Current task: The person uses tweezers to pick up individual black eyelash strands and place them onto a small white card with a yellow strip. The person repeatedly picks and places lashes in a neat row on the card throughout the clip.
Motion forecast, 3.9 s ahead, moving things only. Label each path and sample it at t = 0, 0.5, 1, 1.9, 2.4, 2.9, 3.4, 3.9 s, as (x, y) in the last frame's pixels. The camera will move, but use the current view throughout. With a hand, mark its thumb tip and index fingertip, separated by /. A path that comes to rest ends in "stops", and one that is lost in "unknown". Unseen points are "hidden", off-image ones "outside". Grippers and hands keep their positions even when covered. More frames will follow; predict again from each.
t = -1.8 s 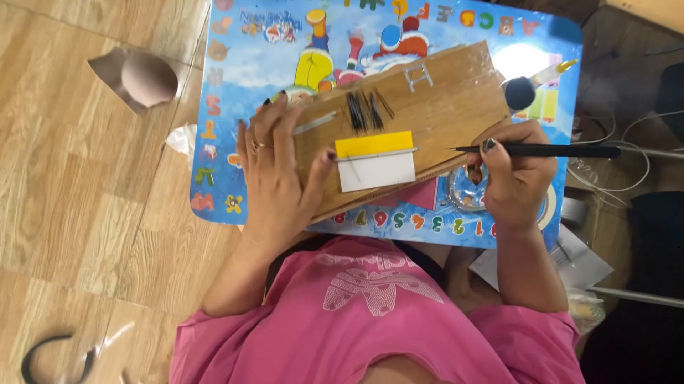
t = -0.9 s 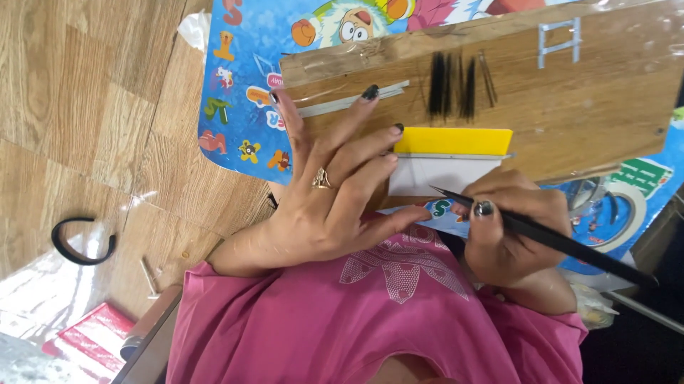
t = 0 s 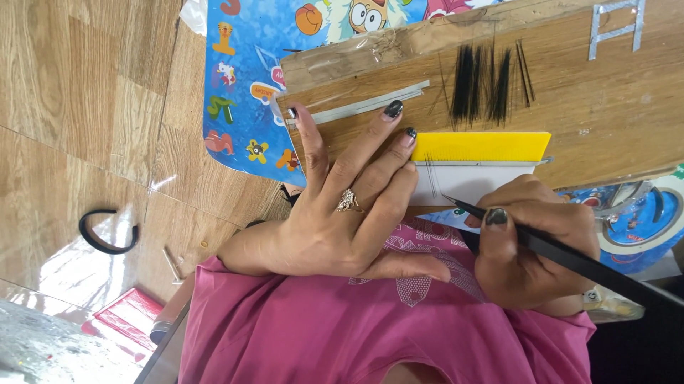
black tweezers: (566, 257) (565, 257) (565, 252) (594, 252) (623, 223) (595, 218) outside outside
left hand: (453, 282)/(409, 172) (458, 277)/(411, 178) (464, 274)/(419, 177) (453, 285)/(431, 162) (442, 284)/(431, 151) (448, 270)/(430, 155) (446, 270)/(422, 162) (446, 271)/(425, 166)
right hand: (499, 214)/(483, 230) (502, 214)/(479, 230) (499, 211)/(489, 231) (550, 222)/(550, 211) (570, 168)/(576, 167) (552, 162)/(562, 161) outside outside

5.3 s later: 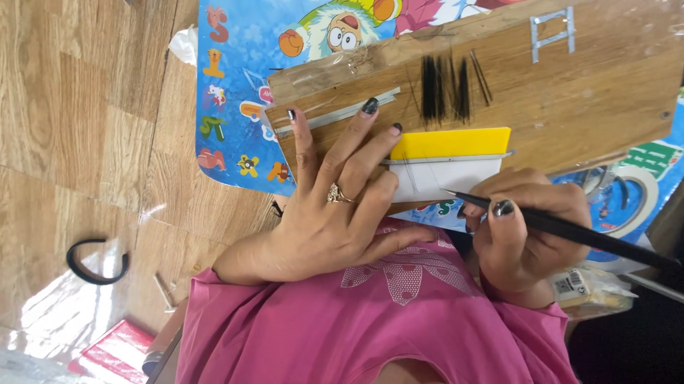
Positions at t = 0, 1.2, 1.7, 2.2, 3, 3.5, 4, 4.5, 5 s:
black tweezers: (566, 230) (547, 225) (547, 225) (545, 225) (546, 220) (622, 190) (605, 172) (593, 174) (642, 165)
left hand: (442, 240)/(388, 183) (448, 232)/(391, 183) (448, 230)/(391, 182) (447, 228)/(392, 182) (448, 224)/(421, 152) (452, 233)/(419, 151) (448, 229)/(414, 156) (449, 225)/(419, 154) (442, 222)/(413, 159)
right hand: (504, 195)/(489, 202) (494, 197)/(488, 201) (492, 195)/(480, 208) (485, 197)/(471, 208) (482, 191)/(475, 205) (580, 151)/(579, 147) (549, 129)/(552, 127) (539, 128)/(548, 126) (573, 112)/(578, 119)

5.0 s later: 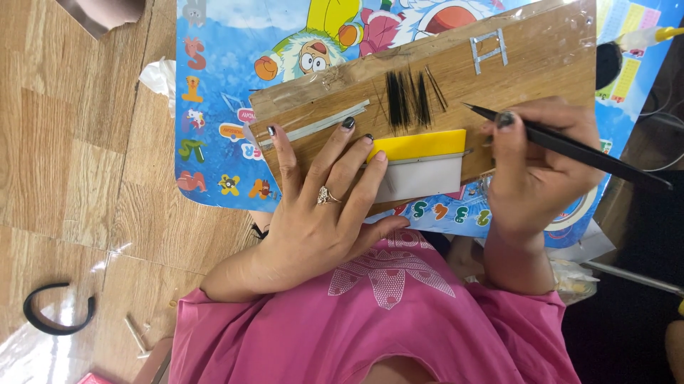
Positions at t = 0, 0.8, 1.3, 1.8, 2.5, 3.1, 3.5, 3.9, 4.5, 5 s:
black tweezers: (569, 147) (534, 157) (536, 157) (546, 155) (548, 159) (541, 157) (537, 159) (598, 150) (630, 50) (636, 140)
black eyelash strand: (439, 83) (439, 83) (437, 86) (438, 87) hidden hidden (444, 104) hidden hidden hidden
left hand: (414, 217)/(381, 160) (415, 218)/(382, 161) (414, 216)/(380, 160) (413, 215)/(381, 159) (459, 208)/(465, 73) (449, 203)/(455, 78) (451, 201)/(460, 78) (449, 185)/(461, 80) (389, 124)/(435, 118) (378, 212)/(348, 159)
right hand: (509, 109)/(515, 115) (487, 120)/(495, 119) (488, 121)/(494, 120) (496, 122)/(505, 118) (498, 123)/(505, 121) (493, 123)/(500, 123) (490, 125)/(497, 124) (548, 111)/(556, 118) (547, 47)/(551, 55) (593, 122)/(603, 127)

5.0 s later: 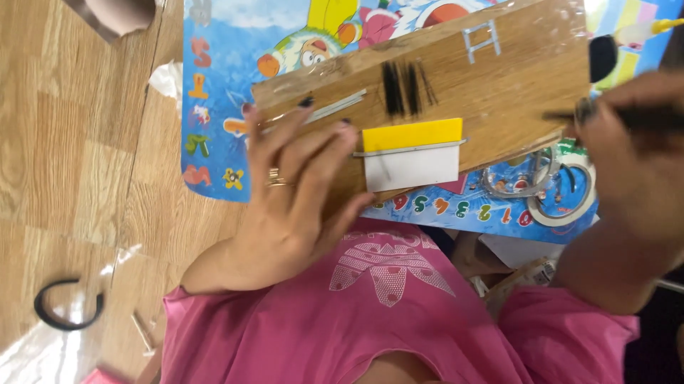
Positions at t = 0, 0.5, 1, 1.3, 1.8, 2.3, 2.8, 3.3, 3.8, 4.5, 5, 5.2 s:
black tweezers: (631, 117) (493, 200) (489, 198) (487, 199) (492, 200) (497, 203) (492, 197) (491, 196) (491, 193) (477, 191) (589, 136) (560, 137)
left hand: (378, 191)/(347, 135) (408, 216)/(373, 128) (411, 207)/(376, 131) (413, 207)/(376, 131) (407, 202)/(376, 133) (411, 202)/(375, 133) (410, 201)/(375, 132) (410, 200)/(376, 134) (416, 217)/(388, 131) (408, 215)/(379, 137) (327, 167)/(201, 111) (398, 163)/(312, 87)
right hand: (588, 101)/(598, 106) (446, 169)/(430, 185) (445, 170)/(430, 190) (443, 171)/(429, 187) (447, 171)/(433, 190) (454, 175)/(439, 198) (445, 169)/(434, 188) (444, 169)/(433, 191) (443, 168)/(432, 188) (429, 166)/(413, 171) (532, 102)/(555, 100) (510, 108)/(521, 105)

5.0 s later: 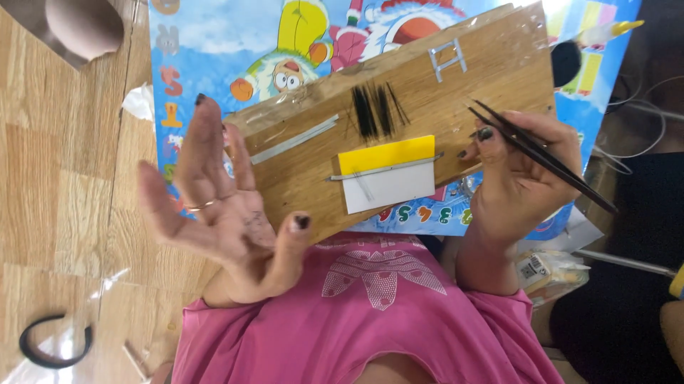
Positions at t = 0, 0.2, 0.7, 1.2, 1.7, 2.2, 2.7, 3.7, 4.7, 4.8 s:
black tweezers: (543, 158) (516, 161) (509, 165) (494, 167) (483, 176) (481, 174) (576, 161) (572, 79) (578, 71) (566, 60)
black eyelash strand: (400, 103) (400, 103) (400, 111) (401, 119) (400, 123) hidden hidden hidden hidden hidden
left hand: (293, 203)/(147, 178) (364, 194)/(262, 141) (435, 220)/(432, 111) (421, 226)/(414, 108) (417, 220)/(416, 112) (419, 208)/(418, 97) (411, 211)/(421, 111) (399, 171)/(412, 109) (340, 178)/(319, 155) (321, 208)/(290, 196)
right hand: (488, 126)/(511, 123) (468, 133)/(479, 129) (462, 136)/(472, 136) (445, 142)/(453, 139) (437, 150)/(446, 147) (451, 150)/(453, 144) (524, 133)/(529, 133) (503, 65)/(508, 74) (508, 55)/(515, 59) (498, 47)/(504, 56)

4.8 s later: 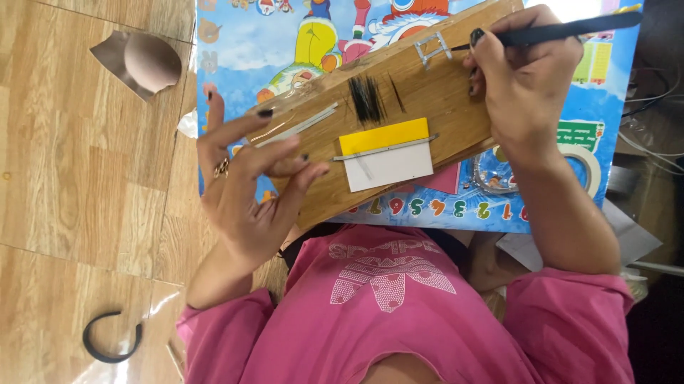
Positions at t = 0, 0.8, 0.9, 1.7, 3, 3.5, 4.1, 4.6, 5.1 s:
black tweezers: (545, 33) (556, 20) (555, 27) (464, 188) (451, 186) (449, 185) (458, 193) (441, 194) (428, 195)
left hand: (324, 163)/(295, 144) (344, 190)/(330, 137) (337, 180)/(323, 133) (363, 182)/(331, 144) (330, 166)/(333, 149) (340, 170)/(337, 150) (390, 218)/(354, 147) (376, 204)/(338, 144) (382, 200)/(337, 148)
right hand: (483, 31)/(488, 38) (497, 33)/(504, 43) (498, 38)/(505, 47) (405, 174)/(409, 188) (403, 174)/(406, 192) (399, 171)/(406, 194) (411, 185)/(414, 190) (398, 176)/(402, 172) (391, 175)/(395, 171)

